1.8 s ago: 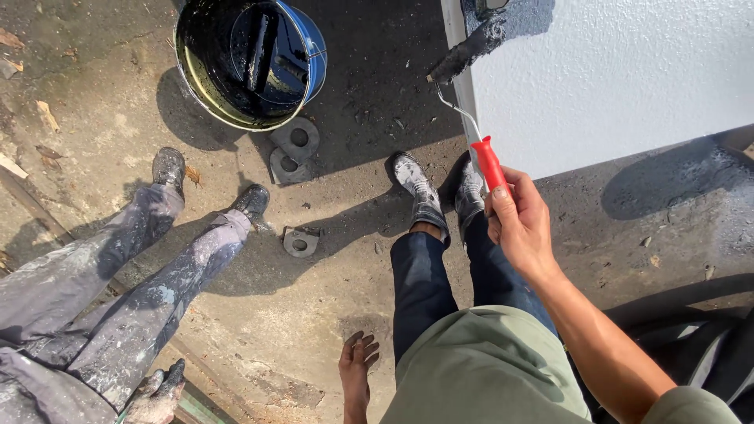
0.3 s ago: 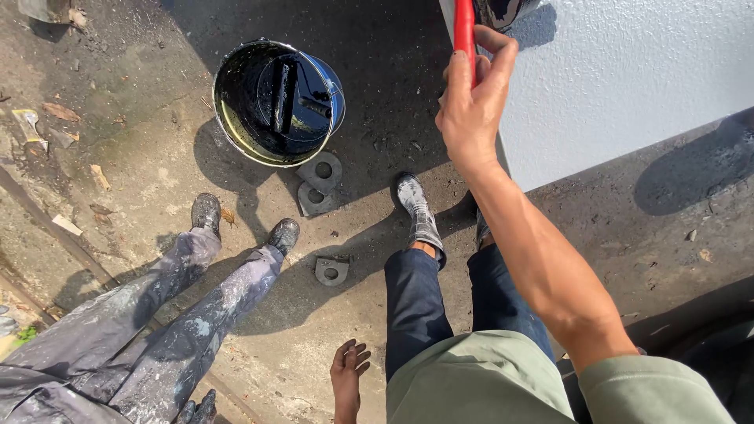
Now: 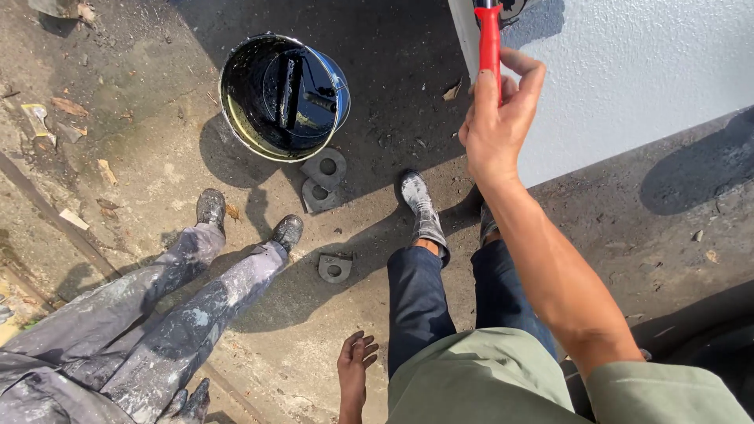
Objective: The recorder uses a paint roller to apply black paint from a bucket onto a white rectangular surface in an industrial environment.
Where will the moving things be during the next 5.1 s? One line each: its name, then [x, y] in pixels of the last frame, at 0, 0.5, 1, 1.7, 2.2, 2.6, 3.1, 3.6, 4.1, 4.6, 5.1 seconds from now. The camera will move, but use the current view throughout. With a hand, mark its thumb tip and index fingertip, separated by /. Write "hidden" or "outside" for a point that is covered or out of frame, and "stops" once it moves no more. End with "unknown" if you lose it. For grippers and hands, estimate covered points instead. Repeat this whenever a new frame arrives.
paint roller with red handle: [488, 21] [507, 85] [512, 76] [594, 95] [594, 121] [615, 47] [543, 63] [550, 69] [572, 119] outside [584, 106]
left hand: [357, 342]/[361, 335] [356, 342]/[360, 335] [350, 338]/[353, 331] [356, 335]/[359, 327] [391, 327]/[391, 319] [428, 336]/[428, 327] [403, 345]/[406, 336] [379, 343]/[381, 335] [388, 340]/[391, 333] [387, 328]/[391, 321] [378, 327]/[380, 320]
right hand: [485, 70]/[498, 59] [505, 122]/[521, 108] [517, 121]/[532, 108] [600, 151]/[607, 133] [607, 169]/[601, 144] [678, 117]/[654, 86] [549, 124]/[568, 93] [574, 123]/[582, 75] [579, 168]/[602, 128] [529, 75]/[532, 17] [586, 157]/[609, 118]

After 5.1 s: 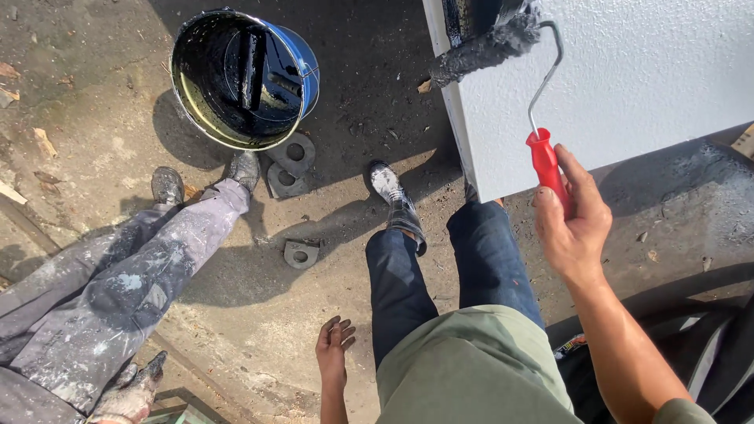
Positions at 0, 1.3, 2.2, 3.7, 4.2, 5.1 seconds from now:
paint roller with red handle: [540, 141] [544, 87] outside outside outside outside
left hand: [337, 326]/[339, 319] [359, 328]/[361, 320] [420, 303]/[421, 297] [522, 318]/[520, 315] [561, 318]/[565, 320] [551, 306]/[553, 308]
right hand: [537, 190]/[560, 157] [537, 140]/[560, 106] outside outside outside outside

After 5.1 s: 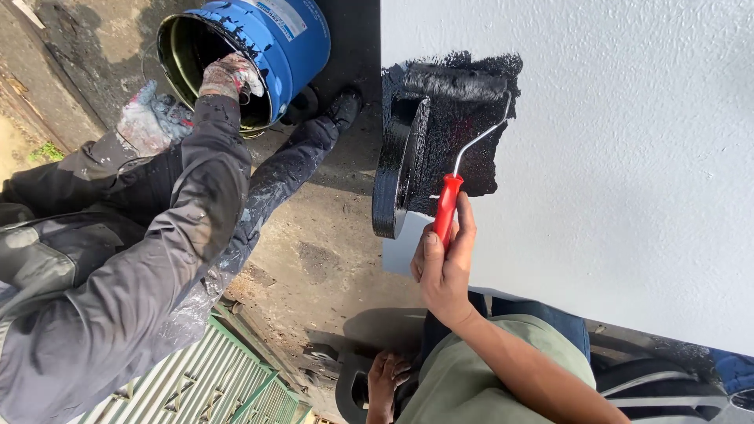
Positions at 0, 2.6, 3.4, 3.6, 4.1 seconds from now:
paint roller with red handle: [452, 185] outside outside outside outside
left hand: [392, 356]/[397, 354] [517, 371]/[512, 363] [651, 377]/[644, 365] [632, 373]/[624, 362] [591, 364]/[582, 355]
right hand: [431, 243]/[464, 205] outside outside/[742, 418] outside outside

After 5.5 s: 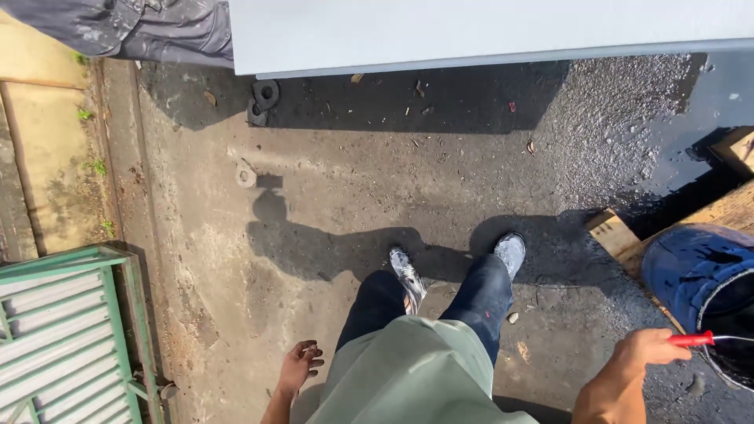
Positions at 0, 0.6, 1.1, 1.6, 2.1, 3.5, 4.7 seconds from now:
paint roller with red handle: [703, 339] [537, 258] [56, 156] outside outside hidden hidden
left hand: [310, 345]/[314, 341] [239, 335]/[247, 334] [141, 251]/[149, 248] [81, 240]/[90, 239] outside outside outside
right hand: [671, 336]/[686, 346] [538, 275]/[534, 256] [56, 170]/[73, 171] outside outside unknown

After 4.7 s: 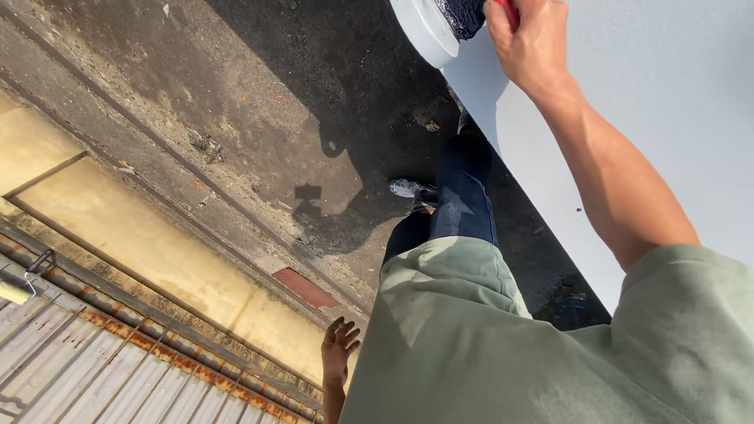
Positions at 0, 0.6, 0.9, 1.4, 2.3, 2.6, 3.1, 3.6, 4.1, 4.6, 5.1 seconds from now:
paint roller with red handle: [504, 6] outside [541, 47] outside [525, 112] [515, 81] [535, 69] [495, 75] [495, 87] [546, 122] [500, 128]
left hand: [341, 326]/[344, 317] [319, 301]/[323, 292] [301, 293]/[304, 284] [295, 290]/[296, 282] [305, 305]/[304, 297] [301, 289]/[302, 280] [311, 288]/[311, 281] [316, 296]/[316, 287] [310, 288]/[311, 279] [303, 272]/[305, 263] [280, 275]/[283, 265]
right hand: [496, 12]/outside [498, 37]/[514, 10] [543, 75]/[554, 40] [529, 44]/[541, 3] [542, 134]/[542, 100] [529, 120]/[533, 85] [549, 107]/[564, 70] [516, 119]/[510, 94] [509, 122]/[504, 101] [542, 156]/[547, 134] [503, 159]/[506, 140]

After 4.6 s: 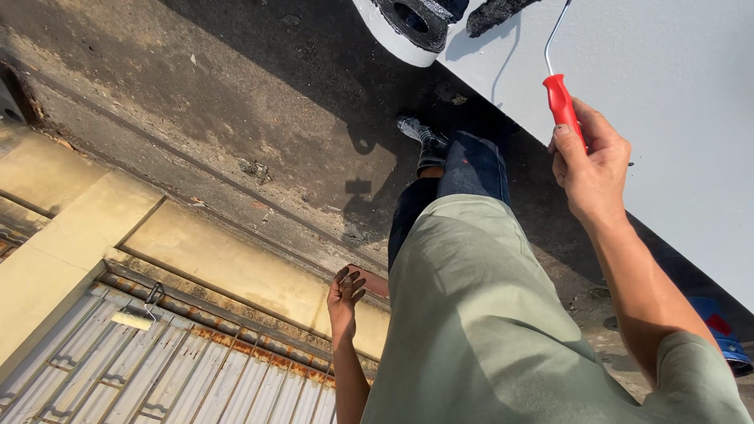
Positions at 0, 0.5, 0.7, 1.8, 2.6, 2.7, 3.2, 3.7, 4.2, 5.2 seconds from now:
paint roller with red handle: [555, 85] [506, 102] [517, 124] [504, 72] outside outside [530, 100] [549, 155] [392, 92] [472, 130]
left hand: [347, 279]/[348, 269] [331, 282]/[333, 272] [332, 281]/[333, 273] [378, 289]/[379, 280] [300, 225]/[305, 218] [275, 218]/[279, 211] [270, 211]/[272, 203] [329, 258]/[331, 251] [344, 266]/[345, 258] [314, 250]/[317, 244]
right hand: [557, 124]/[561, 97] [516, 134]/[517, 112] [521, 131]/[517, 121] [529, 107]/[525, 79] outside [385, 15]/outside [540, 134]/[546, 107] [548, 195]/[557, 183] [406, 129]/[419, 115] [471, 160]/[487, 157]

